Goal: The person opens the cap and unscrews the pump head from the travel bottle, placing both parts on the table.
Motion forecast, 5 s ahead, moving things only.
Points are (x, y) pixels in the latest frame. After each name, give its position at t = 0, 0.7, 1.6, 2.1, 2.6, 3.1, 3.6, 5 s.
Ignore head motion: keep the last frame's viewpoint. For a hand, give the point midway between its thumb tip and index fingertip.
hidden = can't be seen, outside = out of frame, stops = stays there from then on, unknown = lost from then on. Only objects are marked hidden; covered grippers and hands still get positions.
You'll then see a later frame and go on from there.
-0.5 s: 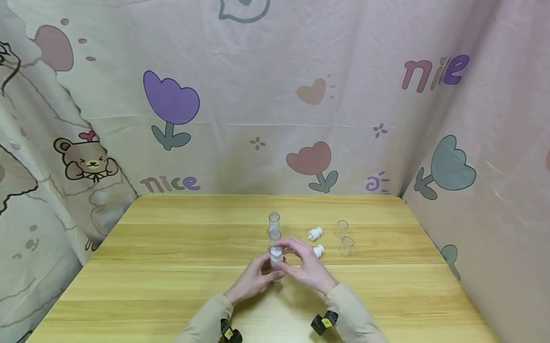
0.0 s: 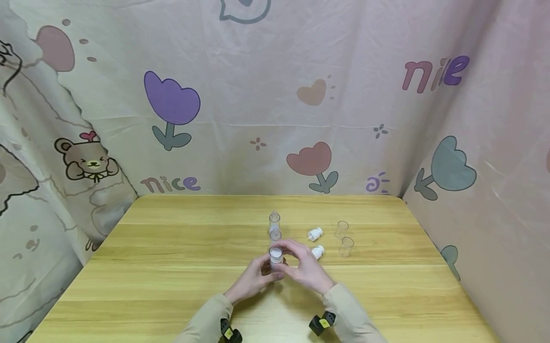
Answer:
clear plastic cap: (276, 253) (276, 253) (281, 242) (311, 240) (342, 248) (353, 256) (352, 264) (352, 268)
right hand: (267, 260) (268, 260) (279, 247) (305, 245) (334, 253) (346, 260) (347, 267) (346, 269)

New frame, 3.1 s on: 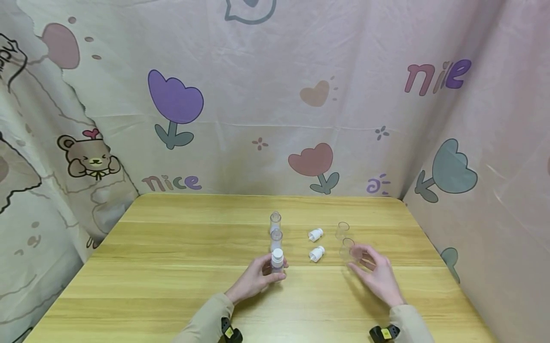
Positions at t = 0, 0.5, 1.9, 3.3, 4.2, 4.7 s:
clear plastic cap: (354, 256) (353, 264) (353, 268) stops
right hand: (348, 261) (348, 268) (347, 270) (266, 256) (268, 261) (268, 261)

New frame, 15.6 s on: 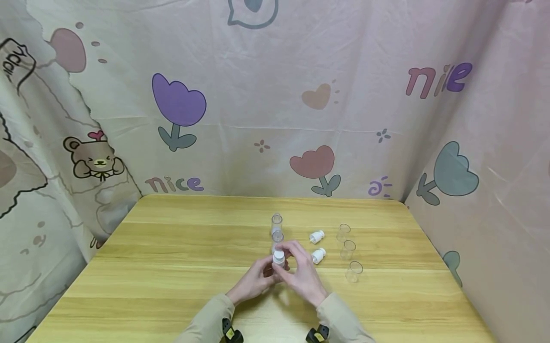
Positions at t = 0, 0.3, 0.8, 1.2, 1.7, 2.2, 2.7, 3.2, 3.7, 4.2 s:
white pump head: (278, 258) (278, 258) (278, 259) (279, 258) (279, 259) (279, 258) (281, 254) (295, 254) (303, 265) (305, 271)
right hand: (269, 260) (268, 261) (269, 261) (268, 261) (268, 261) (268, 261) (274, 258) (288, 258) (297, 268) (297, 276)

